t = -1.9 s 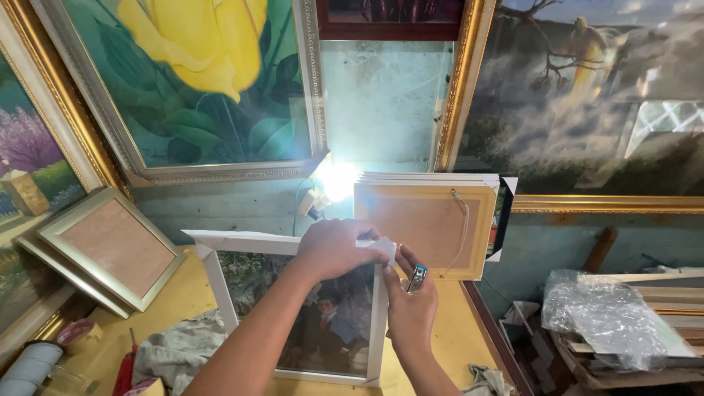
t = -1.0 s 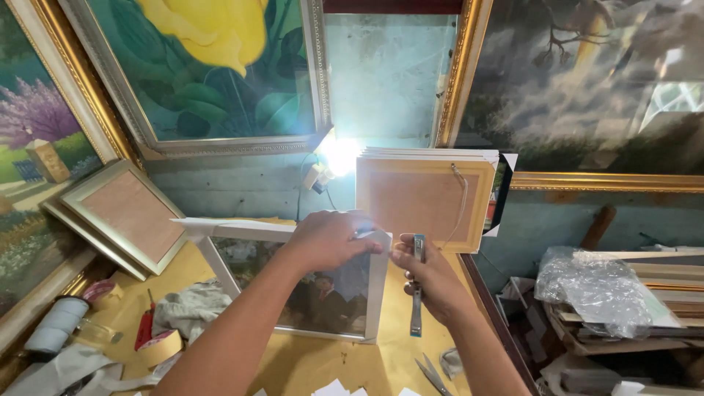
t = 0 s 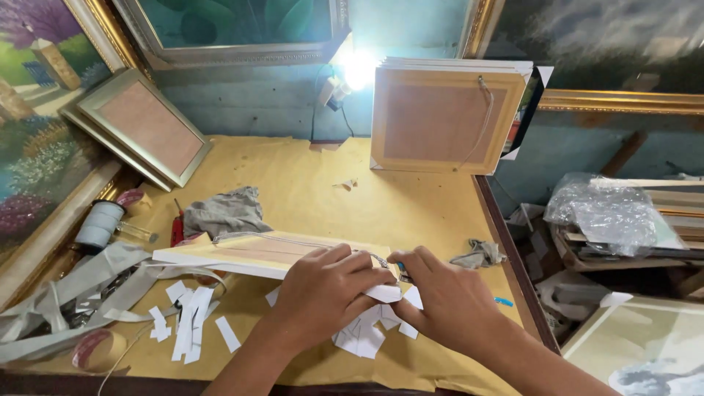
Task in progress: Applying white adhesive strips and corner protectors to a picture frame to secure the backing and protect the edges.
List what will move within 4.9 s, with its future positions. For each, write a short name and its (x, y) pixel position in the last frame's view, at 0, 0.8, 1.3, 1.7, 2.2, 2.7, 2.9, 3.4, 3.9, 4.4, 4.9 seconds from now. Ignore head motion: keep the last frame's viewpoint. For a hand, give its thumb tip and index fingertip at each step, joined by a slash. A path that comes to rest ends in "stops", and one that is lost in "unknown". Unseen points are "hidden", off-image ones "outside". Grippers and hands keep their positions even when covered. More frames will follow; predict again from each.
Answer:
white picture frame with photo: (275, 259) (272, 274) (261, 263) (278, 204) (314, 176) (322, 163) (325, 160) (330, 158) (327, 157) (324, 161) (323, 160)
blue and metal stapler: (400, 267) (387, 308) (407, 268) (402, 170) (419, 125) (433, 149) (428, 149) (425, 152) (430, 115) (426, 111) (414, 119)
white paper corner piece: (384, 293) (374, 324) (365, 300) (375, 206) (394, 147) (399, 129) (402, 123) (405, 113) (401, 110) (398, 107) (397, 115)
left hand: (383, 292)/(387, 284) (362, 317)/(364, 315) (360, 304)/(359, 278) (375, 216)/(371, 177) (393, 151)/(390, 126) (399, 121)/(391, 114) (401, 111)/(391, 109) (400, 111)/(384, 105) (399, 108)/(383, 104) (393, 110)/(384, 105) (396, 110)/(385, 97)
right hand: (391, 298)/(394, 261) (383, 324)/(388, 297) (378, 306)/(384, 249) (386, 183)/(380, 179) (397, 136)/(393, 132) (404, 118)/(401, 119) (408, 111)/(407, 116) (428, 103)/(415, 111) (410, 99)/(406, 118) (402, 107)/(416, 89) (395, 122)/(396, 109)

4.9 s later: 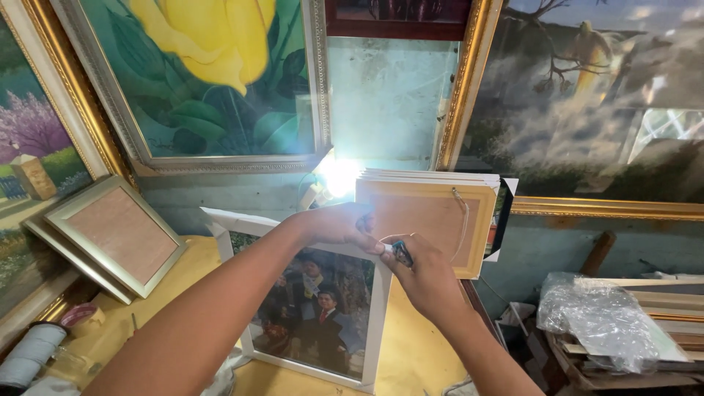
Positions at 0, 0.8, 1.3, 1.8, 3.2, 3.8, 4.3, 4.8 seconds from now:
white picture frame with photo: (307, 303) (293, 316) (267, 349) (232, 381) outside outside (316, 326) (391, 306)
blue and metal stapler: (403, 254) (427, 316) (399, 319) (370, 384) outside outside (442, 291) (556, 343)
white paper corner piece: (385, 251) (386, 282) (374, 344) outside outside outside (417, 284) (537, 330)
left hand: (385, 251)/(373, 232) (376, 272)/(380, 267) (357, 340)/(369, 334) outside outside outside (254, 274)/(199, 259) (369, 271)/(340, 267)
right hand: (383, 258)/(384, 242) (408, 262)/(401, 274) (395, 335)/(381, 303) outside/(347, 369) outside outside (421, 280)/(417, 274) (550, 320)/(539, 310)

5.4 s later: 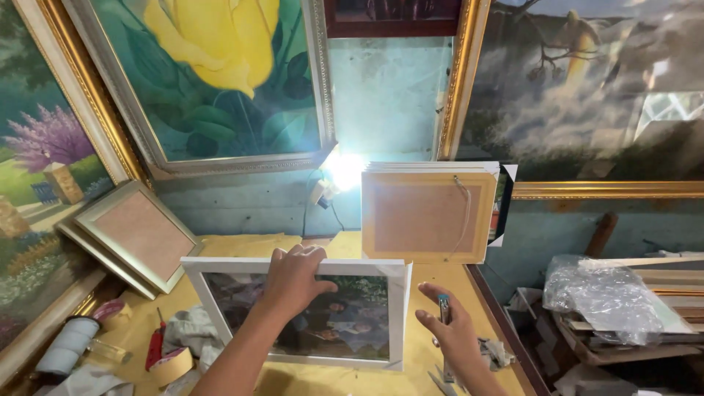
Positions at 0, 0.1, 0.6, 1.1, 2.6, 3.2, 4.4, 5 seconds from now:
white picture frame with photo: (299, 314) (301, 316) (306, 312) (305, 302) (276, 312) (295, 311) (314, 305) (309, 303)
blue and metal stapler: (445, 319) (437, 315) (443, 295) (448, 353) outside (440, 338) (445, 317) (410, 319)
white paper corner piece: (395, 365) (390, 375) (390, 373) (386, 359) (352, 369) (386, 369) (402, 359) (393, 358)
white paper corner piece: hidden hidden hidden outside outside (406, 327) (411, 279) (406, 277)
left hand: (338, 287)/(314, 276) (337, 293)/(316, 282) (386, 286)/(374, 277) (409, 270)/(384, 274) (389, 282)/(388, 286) (414, 246)/(412, 282) (409, 290)/(396, 281) (408, 288)/(402, 280)
right hand: (419, 309)/(421, 288) (408, 304)/(415, 283) (429, 269)/(418, 266) (429, 347)/(430, 344) outside (416, 335)/(426, 344) (421, 304)/(431, 313) (401, 315)/(419, 282)

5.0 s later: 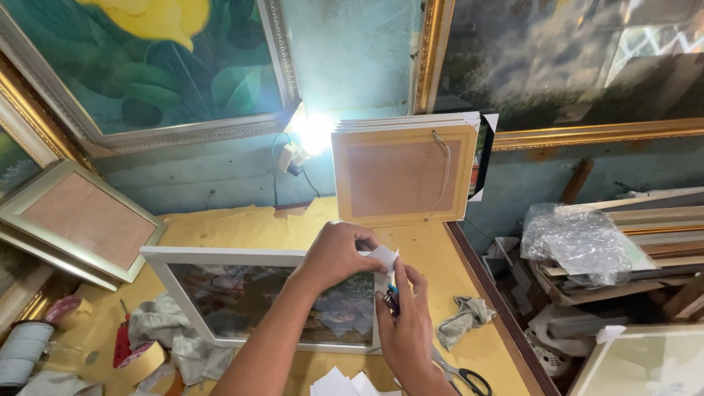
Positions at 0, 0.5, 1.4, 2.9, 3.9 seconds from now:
blue and metal stapler: (392, 300) (423, 289) (428, 281) (425, 277) (405, 280)
left hand: (386, 271)/(379, 261) (382, 275)/(371, 254) (375, 279)/(377, 260) (385, 269)/(376, 263) (383, 261)/(358, 250)
right hand: (381, 297)/(399, 259) (401, 276)/(403, 275) (404, 270)/(405, 269) (400, 262)/(401, 264) (384, 267)/(389, 253)

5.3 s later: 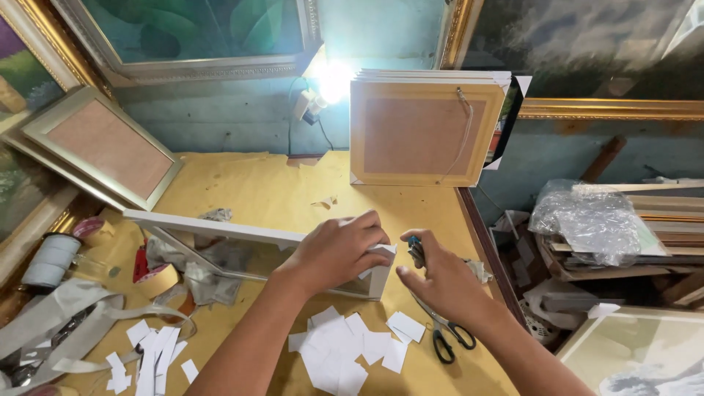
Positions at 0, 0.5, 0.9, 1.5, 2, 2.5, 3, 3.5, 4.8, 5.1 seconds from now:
white picture frame with photo: (266, 257) (247, 300) (247, 310) (242, 311) (239, 286) (263, 255) (273, 240) (274, 232) (280, 234) (277, 238)
blue and metal stapler: (417, 253) (392, 312) (382, 334) (384, 338) (410, 286) (414, 223) (427, 208) (419, 198) (399, 211) (406, 216)
white paper corner piece: (384, 251) (386, 334) (375, 356) (371, 359) (371, 308) (382, 246) (386, 224) (383, 214) (382, 209) (386, 217)
left hand: (390, 261)/(371, 252) (373, 327)/(368, 327) (367, 348)/(365, 346) (357, 353)/(362, 344) (372, 321)/(366, 291) (388, 257)/(371, 245) (388, 228)/(368, 219) (385, 221)/(367, 212) (381, 210)/(371, 192) (378, 218)/(379, 215)
right hand: (401, 273)/(405, 242) (381, 339)/(385, 300) (388, 359)/(379, 321) (389, 357)/(378, 331) (388, 294)/(381, 286) (391, 235)/(390, 228) (404, 209)/(396, 206) (398, 205)/(396, 207) (383, 212)/(385, 195) (384, 225)/(385, 210)

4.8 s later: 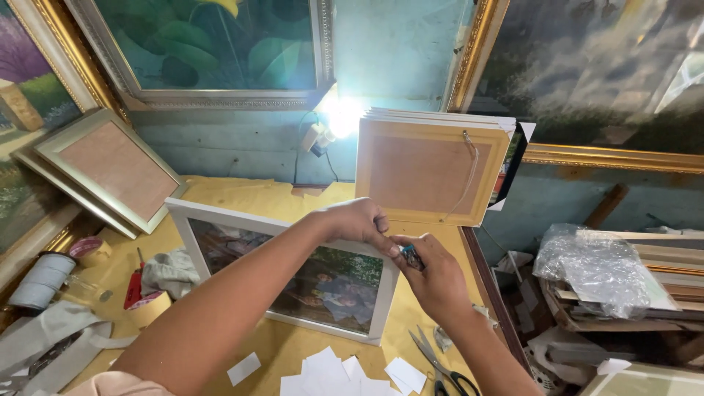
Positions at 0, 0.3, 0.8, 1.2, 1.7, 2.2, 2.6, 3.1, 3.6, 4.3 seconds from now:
white picture frame with photo: (288, 273) (287, 280) (275, 305) (244, 345) (236, 383) (237, 389) (234, 390) (233, 374) (279, 300) (361, 262)
blue and metal stapler: (411, 257) (419, 263) (446, 304) (404, 338) outside outside outside outside (418, 288) (492, 308)
white paper corner piece: (373, 340) (379, 346) (381, 360) hidden hidden hidden hidden hidden (371, 368) hidden
white paper corner piece: (394, 253) (399, 263) (394, 303) (384, 377) outside outside outside outside (393, 285) (497, 287)
left hand: (392, 254)/(382, 234) (390, 264)/(392, 261) (385, 303)/(388, 289) (372, 376)/(375, 373) outside outside outside outside (318, 312)/(304, 282) (307, 200)/(259, 171)
right hand: (395, 257)/(398, 240) (396, 271)/(397, 254) (451, 243)/(420, 260) (382, 385)/(386, 320) outside outside outside outside/(361, 382) (400, 282)/(389, 271) (510, 272)/(492, 267)

